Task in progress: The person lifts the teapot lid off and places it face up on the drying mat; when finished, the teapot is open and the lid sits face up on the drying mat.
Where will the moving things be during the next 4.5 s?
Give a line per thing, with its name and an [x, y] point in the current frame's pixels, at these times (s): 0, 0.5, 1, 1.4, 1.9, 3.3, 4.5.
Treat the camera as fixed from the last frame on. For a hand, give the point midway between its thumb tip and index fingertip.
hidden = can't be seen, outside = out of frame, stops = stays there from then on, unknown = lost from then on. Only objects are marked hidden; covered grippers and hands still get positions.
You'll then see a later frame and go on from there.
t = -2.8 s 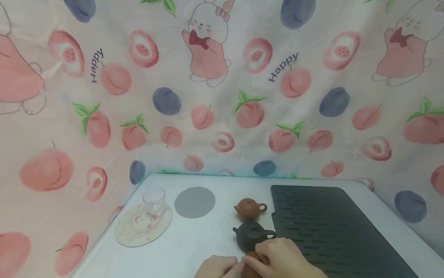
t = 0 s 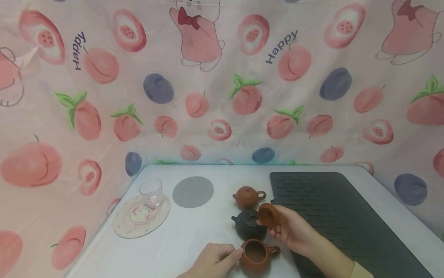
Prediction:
brown clay teapot lid: [268, 215] [264, 217] [263, 217] [267, 215] [274, 211] [293, 205] [303, 194]
right hand: [266, 206] [262, 208] [263, 207] [266, 204] [268, 204] [282, 208] [294, 191]

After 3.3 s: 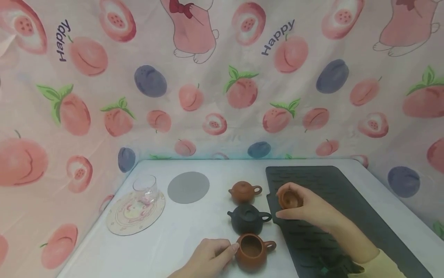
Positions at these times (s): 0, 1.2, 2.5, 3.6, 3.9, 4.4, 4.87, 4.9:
brown clay teapot lid: [289, 200] [299, 189] [317, 186] [329, 195] [332, 194] [336, 193] [344, 192] [344, 192]
right hand: [278, 203] [290, 186] [307, 188] [325, 199] [329, 196] [333, 195] [340, 195] [341, 195]

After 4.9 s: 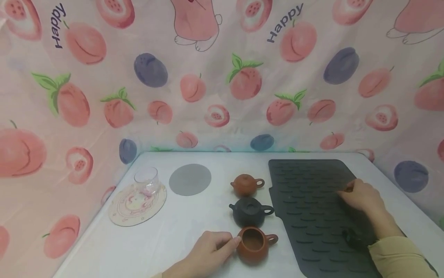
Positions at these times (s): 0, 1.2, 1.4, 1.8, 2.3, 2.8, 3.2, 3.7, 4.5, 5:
brown clay teapot lid: [349, 187] [350, 188] [350, 188] [350, 188] [350, 186] [354, 192] [358, 199] stops
left hand: [236, 246] [237, 246] [237, 246] [236, 246] [236, 246] [235, 245] [236, 239] [237, 214] [231, 202] [234, 206]
right hand: [346, 190] [345, 192] [345, 192] [346, 192] [346, 189] [328, 180] [307, 178] [275, 173] [251, 199] [252, 205]

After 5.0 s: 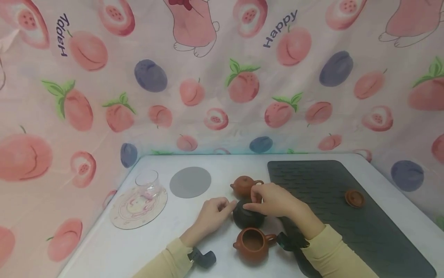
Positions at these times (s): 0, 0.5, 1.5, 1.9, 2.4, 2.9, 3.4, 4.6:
black teapot lid: [248, 205] [248, 206] [248, 206] [248, 206] [248, 205] [248, 205] [248, 205] [250, 185]
right hand: [251, 205] [249, 205] [250, 205] [250, 205] [250, 205] [250, 205] [250, 204] [253, 182]

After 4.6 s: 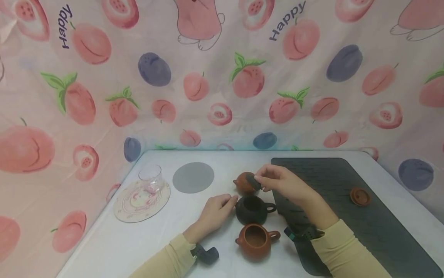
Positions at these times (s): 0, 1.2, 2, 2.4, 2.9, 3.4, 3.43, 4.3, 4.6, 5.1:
black teapot lid: [253, 181] [265, 166] [267, 168] [269, 168] [270, 168] [273, 168] [273, 168] [281, 164] [284, 165] [284, 165]
right hand: [257, 179] [265, 158] [261, 168] [263, 170] [263, 170] [267, 167] [268, 167] [275, 162] [276, 162] [276, 166]

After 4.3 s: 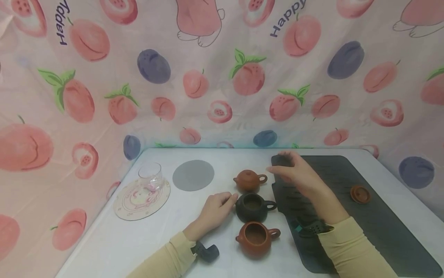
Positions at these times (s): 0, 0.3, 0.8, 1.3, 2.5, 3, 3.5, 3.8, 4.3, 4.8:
black teapot lid: [281, 162] [285, 163] [285, 163] [293, 167] [324, 185] [324, 189] [324, 190] stops
right hand: [275, 160] [277, 160] [276, 164] [285, 168] [320, 187] [324, 189] [323, 191] [321, 189] [320, 186] [316, 173]

